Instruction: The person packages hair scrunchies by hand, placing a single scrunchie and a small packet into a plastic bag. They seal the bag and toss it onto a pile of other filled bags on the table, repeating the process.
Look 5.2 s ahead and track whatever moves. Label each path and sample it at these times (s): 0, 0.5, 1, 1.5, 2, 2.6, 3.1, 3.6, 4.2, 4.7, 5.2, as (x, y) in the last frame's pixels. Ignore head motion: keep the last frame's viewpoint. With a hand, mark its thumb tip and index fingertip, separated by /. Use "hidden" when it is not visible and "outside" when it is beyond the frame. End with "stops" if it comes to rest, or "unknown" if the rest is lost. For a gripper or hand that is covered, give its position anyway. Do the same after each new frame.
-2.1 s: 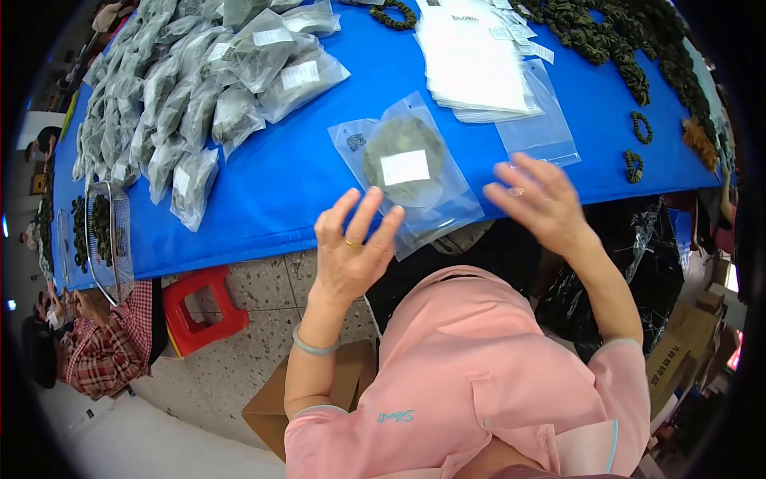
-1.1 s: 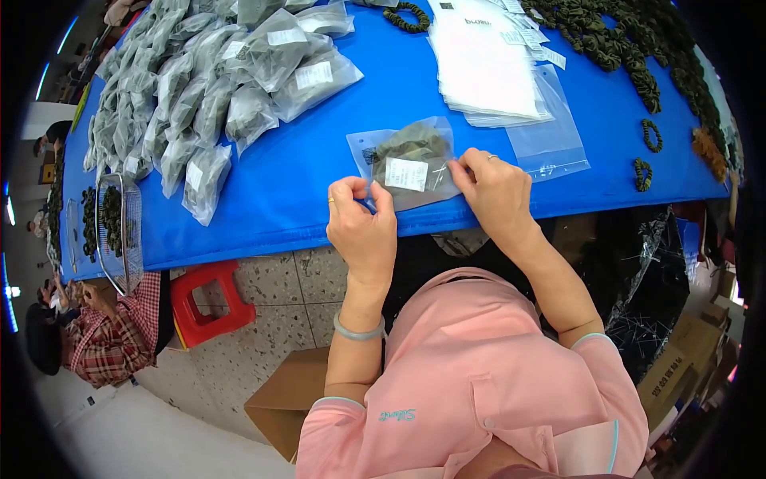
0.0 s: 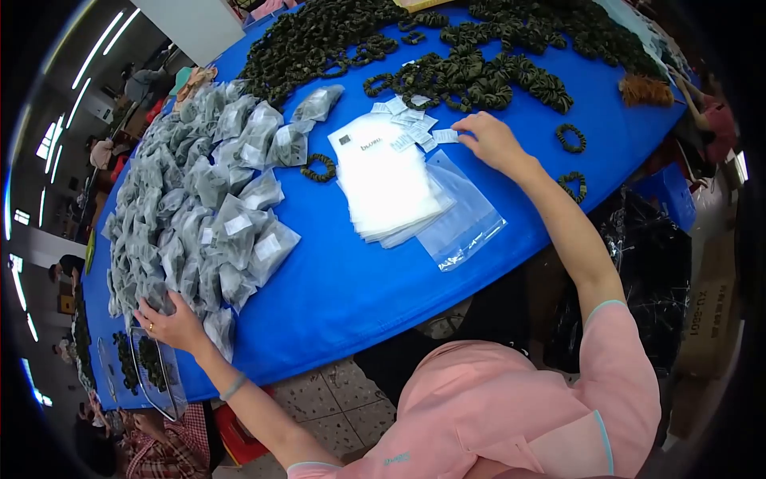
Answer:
small white packet: (445, 135) (465, 156) (570, 188) (521, 82) (492, 154) (439, 261) (432, 261) (433, 262) (437, 257) (433, 263) (432, 263)
large dark green scrunchie: hidden hidden hidden (526, 77) (508, 80) (427, 257) stops
left hand: (172, 292)/(146, 293) (195, 260)/(166, 258) (319, 243)/(298, 214) (364, 192)/(360, 172) (357, 180)/(356, 175) (388, 230)/(389, 223) (411, 256)/(415, 251) (386, 269)/(391, 265) (363, 205)/(362, 201) (411, 265)/(410, 260) (408, 268)/(411, 266)
right hand: (462, 141)/(455, 125) (471, 160)/(466, 148) (580, 190)/(579, 176) (525, 96)/(522, 75) (505, 93)/(502, 85) (441, 272)/(424, 264) (441, 270)/(433, 264) stops

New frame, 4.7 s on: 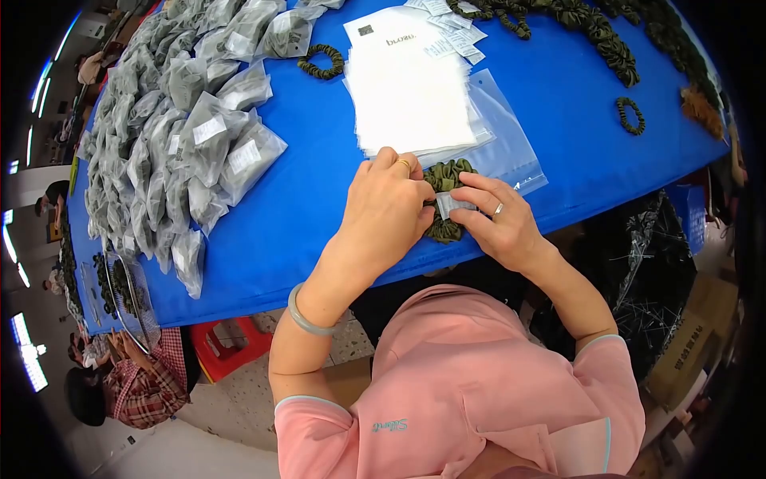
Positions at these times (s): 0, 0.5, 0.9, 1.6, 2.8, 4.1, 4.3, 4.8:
small white packet: (450, 205) (451, 206) (450, 205) (456, 207) hidden hidden hidden (263, 235)
large dark green scrunchie: (446, 200) (446, 201) (443, 201) (445, 205) (498, 155) (316, 210) (308, 217) (257, 233)
frosted plastic bag: (409, 86) (409, 86) (409, 86) (410, 86) (328, 127) (278, 205) (280, 210) (257, 243)
left hand: (426, 206)/(426, 199) (422, 208)/(425, 207) (400, 310)/(394, 313) (389, 100)/(384, 95) (369, 163)/(359, 168) (314, 251)/(306, 250) (309, 260)/(297, 261) (282, 269)/(263, 262)
right hand: (461, 218)/(458, 212) (461, 218)/(459, 214) (464, 216)/(460, 215) (461, 216)/(459, 214) (498, 199)/(491, 159) (334, 232)/(311, 214) (325, 237)/(298, 220) (315, 270)/(281, 261)

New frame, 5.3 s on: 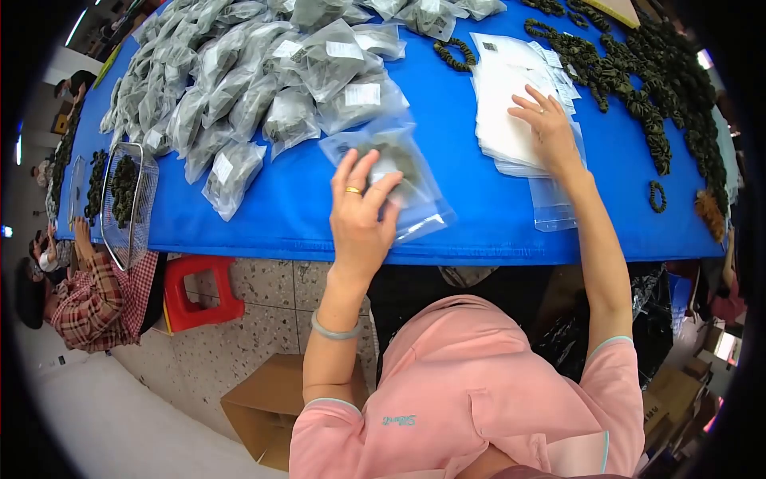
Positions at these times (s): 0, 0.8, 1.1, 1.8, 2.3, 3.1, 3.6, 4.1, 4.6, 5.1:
small white packet: (387, 172) (438, 146) (443, 169) (450, 174) (466, 196) (470, 208) hidden hidden hidden hidden
large dark green scrunchie: (387, 169) (436, 146) (438, 166) (450, 172) (462, 191) (464, 197) (436, 184) (362, 108) hidden hidden
frosted plastic bag: (390, 180) (439, 159) (441, 177) (458, 189) (465, 205) (464, 199) (442, 185) (365, 109) (250, 20) hidden
left hand: (399, 199)/(398, 167) (404, 209)/(400, 211) (429, 226)/(431, 242) (433, 233)/(443, 249) (426, 248)/(447, 229) (433, 216)/(434, 224) (472, 215)/(464, 175) (387, 124)/(351, 74) (269, 11)/(229, 1) (485, 70)/(471, 44)
right hand: (525, 116)/(512, 108) (478, 176)/(480, 156) (475, 210)/(474, 202) (585, 226)/(589, 222) (566, 235)/(563, 224) (510, 208)/(511, 215) (490, 224)/(485, 219) (628, 189)/(631, 178) (631, 141)/(633, 136) (566, 84)/(564, 76)

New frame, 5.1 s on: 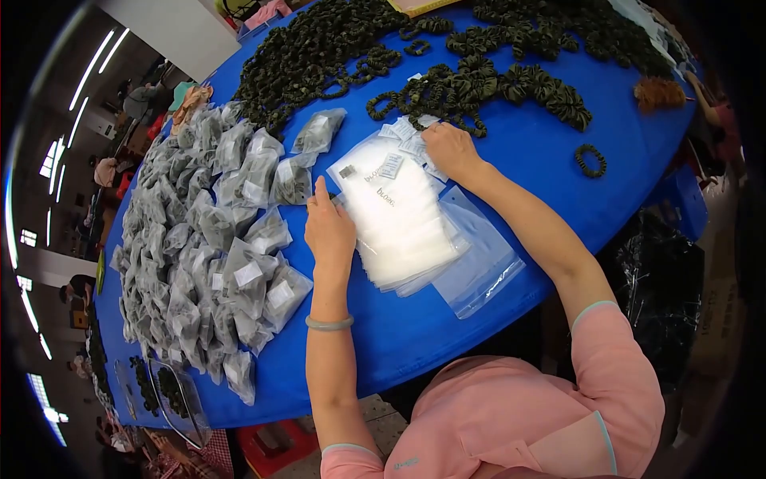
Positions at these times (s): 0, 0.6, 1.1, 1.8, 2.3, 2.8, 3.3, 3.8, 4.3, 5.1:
frosted plastic bag: (397, 222) (396, 225) (406, 222) (407, 228) (410, 229) (404, 220) (403, 236) (380, 295) (363, 281) (306, 319)
small white packet: hidden (444, 149) hidden hidden hidden hidden hidden (424, 333) hidden hidden
large dark green scrunchie: hidden (576, 113) (576, 113) (560, 102) (564, 114) (564, 114) (574, 135) (425, 341) (400, 320) (307, 335)
left hand: (347, 210)/(326, 193) (357, 232)/(357, 227) (413, 253)/(414, 242) (406, 258)/(408, 246) (412, 261)/(411, 260) (400, 244)/(395, 241) (389, 249)/(385, 252) (393, 336)/(390, 335) (387, 334)/(385, 333) (344, 361)/(337, 364)
right hand: (431, 143)/(425, 136) (453, 133)/(451, 126) (584, 161)/(587, 141) (566, 112)/(566, 97) (573, 135)/(572, 115) (573, 133)/(571, 114) (578, 134)/(573, 126) (442, 346)/(419, 340) (407, 340)/(386, 329) (327, 340)/(301, 324)

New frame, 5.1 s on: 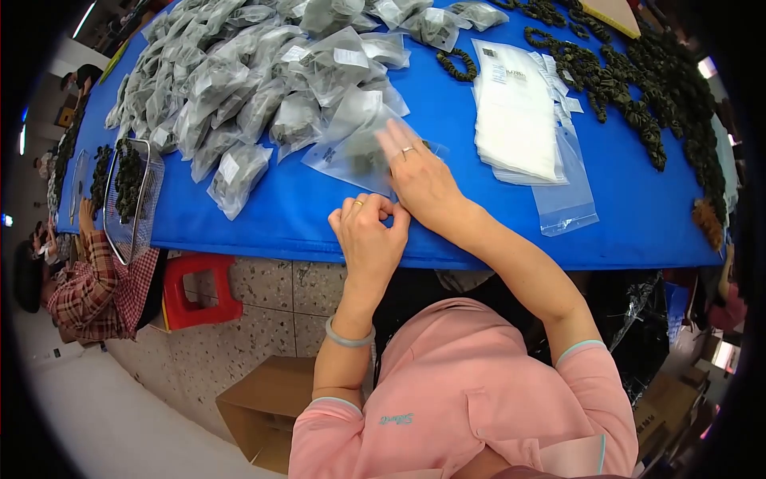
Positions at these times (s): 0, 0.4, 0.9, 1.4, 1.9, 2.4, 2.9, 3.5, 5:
frosted plastic bag: (365, 150) (377, 157) (447, 167) (441, 195) (440, 198) (452, 211) (449, 204) (444, 204) (269, 36)
small white packet: hidden (396, 162) (446, 158) (441, 183) (440, 189) (452, 198) (452, 200) (446, 211) hidden
large dark green scrunchie: (377, 158) (395, 171) (444, 156) (433, 180) (432, 186) (448, 191) (449, 193) (441, 197) (265, 41)
left hand: (396, 213)/(386, 211) (404, 185)/(385, 154) (427, 209)/(414, 218) (428, 244)/(423, 271) (419, 249)/(419, 276) (426, 258)/(433, 275) (436, 248)/(439, 244) (404, 225)/(406, 244) (276, 39)/(247, 27)
right hand: (395, 178)/(383, 140) (444, 181)/(440, 161) (468, 182)/(480, 156) (462, 243)/(462, 240) (434, 265)/(434, 261) (655, 291)/(656, 286) (490, 240)/(487, 233) (482, 203)/(484, 205) (451, 62)/(459, 51)

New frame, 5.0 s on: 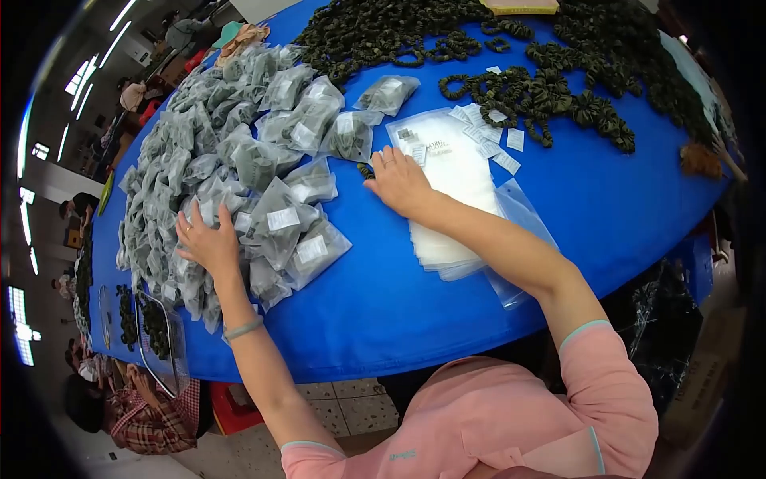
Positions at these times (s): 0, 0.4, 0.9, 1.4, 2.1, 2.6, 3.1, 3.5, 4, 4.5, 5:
thin dark green scrunchie: (367, 171) (405, 157) hidden hidden hidden hidden hidden hidden hidden hidden hidden
large dark green scrunchie: (619, 134) (619, 134) (605, 121) (655, 161) (594, 202) (477, 317) (456, 290) (436, 297) (372, 297) (406, 296) (408, 307)
frosted plastic bag: (449, 192) (449, 192) (449, 192) (454, 195) (469, 252) (451, 271) (440, 263) (431, 258) (385, 308) (413, 314) (416, 321)
small white packet: hidden hidden hidden hidden hidden (473, 329) (437, 323) (406, 317) (367, 308) (405, 309) (407, 317)
left hand: (222, 211)/(196, 205) (303, 198)/(280, 172) (412, 205)/(409, 183) (437, 182)/(438, 178) (462, 261)/(462, 258) (449, 304)/(448, 302) (450, 316)/(448, 312) (415, 320)/(412, 320) (402, 367)/(400, 372) (417, 377)/(422, 380) (414, 379)/(424, 384)
right hand: (372, 172)/(376, 156) (414, 165)/(405, 155) (616, 139)/(623, 123) (654, 156)/(658, 154) (605, 209)/(596, 186) (481, 343)/(467, 332) (459, 323)/(449, 303) (446, 312)/(432, 290) (394, 332)/(368, 311) (426, 359)/(413, 354) (427, 380)/(422, 379)

